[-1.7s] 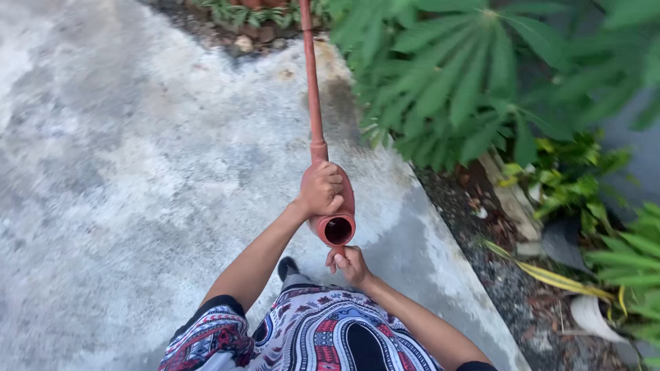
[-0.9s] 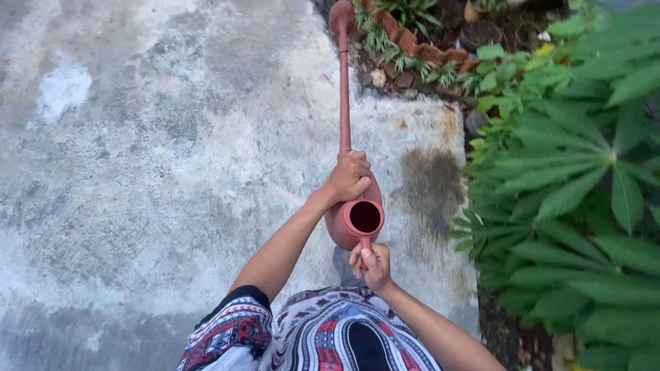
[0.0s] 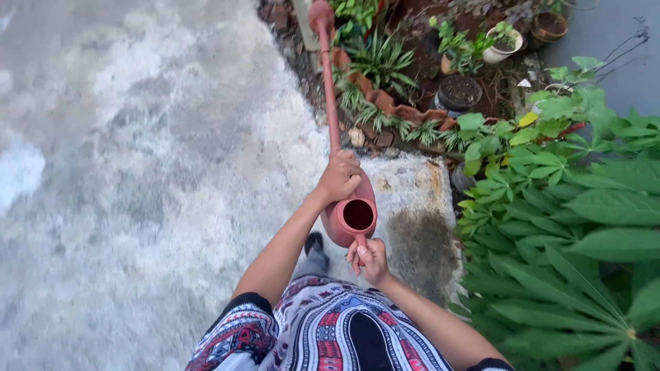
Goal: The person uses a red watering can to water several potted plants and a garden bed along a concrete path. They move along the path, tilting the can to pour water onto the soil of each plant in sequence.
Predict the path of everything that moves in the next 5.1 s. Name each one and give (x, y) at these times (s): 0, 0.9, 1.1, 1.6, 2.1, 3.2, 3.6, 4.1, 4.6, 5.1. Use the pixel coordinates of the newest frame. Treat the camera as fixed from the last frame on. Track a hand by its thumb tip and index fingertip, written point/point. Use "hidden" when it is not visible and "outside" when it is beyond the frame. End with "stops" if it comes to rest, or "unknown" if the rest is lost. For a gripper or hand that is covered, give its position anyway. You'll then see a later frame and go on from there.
red watering can: (349, 201) (343, 36) outside outside outside outside outside outside outside outside
left hand: (360, 175)/(349, 184) (361, 7)/(348, 17) outside outside outside outside outside/(407, 2) outside outside outside
right hand: (359, 249)/(349, 263) (341, 78)/(330, 99) (343, 39)/(331, 59) outside/(344, 2) outside outside outside outside outside outside

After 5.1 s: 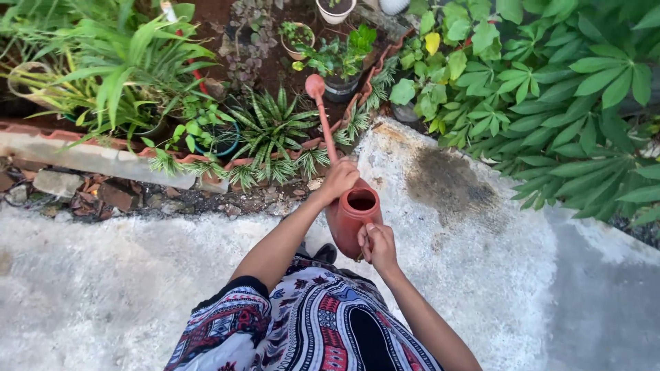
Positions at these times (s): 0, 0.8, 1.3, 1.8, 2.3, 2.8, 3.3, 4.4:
red watering can: (354, 204) (215, 219) (258, 222) (294, 224) (213, 222) (129, 182) (125, 181) (145, 145)
left hand: (358, 172)/(350, 181) (210, 184)/(209, 195) (265, 188)/(259, 199) (312, 189)/(306, 198) (211, 184)/(208, 197) (135, 144)/(134, 157) (139, 147)/(135, 158) (176, 105)/(171, 117)
right hand: (371, 225)/(362, 246) (233, 228)/(234, 251) (268, 232)/(263, 255) (302, 240)/(292, 258) (226, 228)/(227, 252) (133, 190)/(135, 215) (126, 189)/(123, 215) (122, 154)/(116, 175)

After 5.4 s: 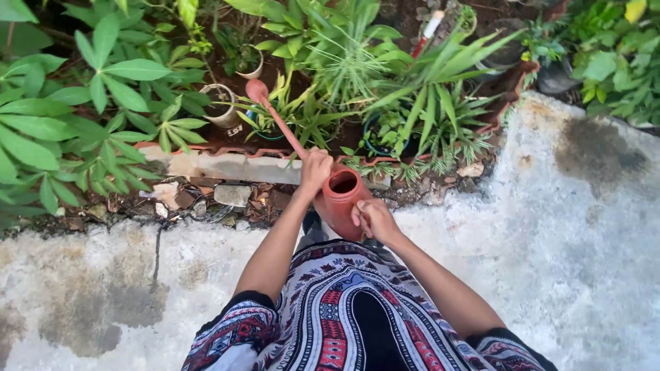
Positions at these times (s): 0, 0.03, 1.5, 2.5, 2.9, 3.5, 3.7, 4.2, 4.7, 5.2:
red watering can: (339, 192) (344, 193) (288, 166) (308, 171) (280, 177) (346, 176) (342, 177) (284, 192) (318, 201) (409, 225)
left hand: (330, 158)/(325, 171) (335, 159)/(330, 172) (284, 156)/(287, 144) (298, 161)/(310, 155) (269, 170)/(280, 163) (345, 166)/(356, 166) (341, 168)/(352, 166) (277, 182)/(287, 177) (314, 189)/(322, 186) (413, 211)/(420, 210)
right hand: (359, 203)/(356, 225) (364, 204)/(361, 226) (305, 184)/(299, 202) (327, 192)/(321, 212) (304, 198)/(303, 218) (354, 209)/(342, 224) (352, 210)/(341, 225) (307, 214)/(304, 232) (335, 222)/(329, 242) (416, 249)/(401, 262)

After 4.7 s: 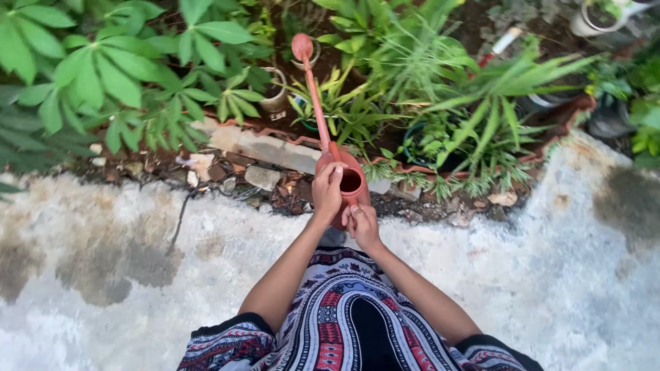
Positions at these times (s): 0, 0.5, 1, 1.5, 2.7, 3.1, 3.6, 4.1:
red watering can: (341, 182) (426, 225) (425, 226) (331, 195) (463, 242) (485, 235) (409, 230) (343, 210)
left hand: (340, 169)/(348, 168) (432, 211)/(439, 212) (432, 214)/(439, 216) (330, 179)/(337, 178) (477, 225)/(481, 229) (505, 216)/(507, 223) (417, 217)/(422, 221) (344, 195)/(352, 197)
right hand: (354, 206)/(344, 225) (428, 249)/(410, 259) (426, 251)/(406, 261) (341, 215)/(330, 231) (466, 259)/(444, 260) (492, 248)/(469, 249) (412, 253)/(393, 260) (350, 234)/(336, 247)

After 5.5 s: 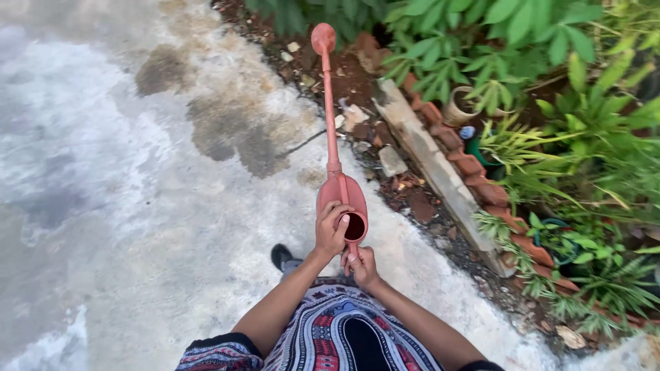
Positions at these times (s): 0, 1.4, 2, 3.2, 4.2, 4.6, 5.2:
red watering can: (341, 205) (260, 144) (205, 105) (158, 87) (190, 90) (264, 73) (311, 58)
left hand: (348, 216)/(354, 210) (269, 156)/(272, 148) (208, 111)/(214, 106) (152, 94)/(167, 88) (179, 96)/(197, 96) (257, 77)/(272, 77) (304, 63)/(318, 64)
right hand: (350, 255)/(340, 267) (289, 192)/(288, 204) (237, 158)/(235, 170) (190, 146)/(190, 162) (189, 146)/(187, 162) (263, 129)/(259, 145) (304, 116)/(295, 132)

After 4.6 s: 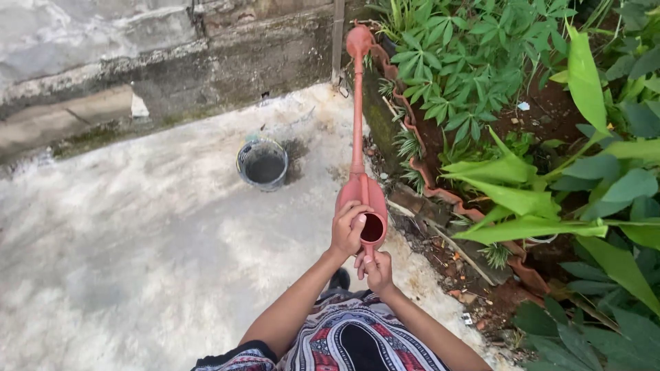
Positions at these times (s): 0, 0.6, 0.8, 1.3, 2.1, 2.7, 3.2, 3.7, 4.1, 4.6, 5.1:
red watering can: (362, 206) (405, 190) (404, 177) (396, 124) (415, 94) (396, 97) (386, 91) (338, 62) (331, 68) (386, 105) (406, 103)
left hand: (363, 215)/(372, 211) (406, 200)/(415, 197) (405, 186)/(415, 184) (397, 127)/(407, 127) (424, 70)/(430, 82) (413, 74)/(416, 91) (402, 70)/(406, 83) (340, 51)/(348, 60) (335, 58)/(342, 66) (396, 92)/(401, 102) (427, 86)/(428, 100)
right hand: (364, 256)/(355, 268) (402, 242)/(389, 253) (401, 228)/(387, 240) (391, 172)/(378, 185) (414, 111)/(396, 124) (393, 111)/(373, 117) (378, 106)/(360, 111) (326, 90)/(313, 98) (321, 95)/(308, 103) (370, 126)/(353, 131) (400, 115)/(379, 116)

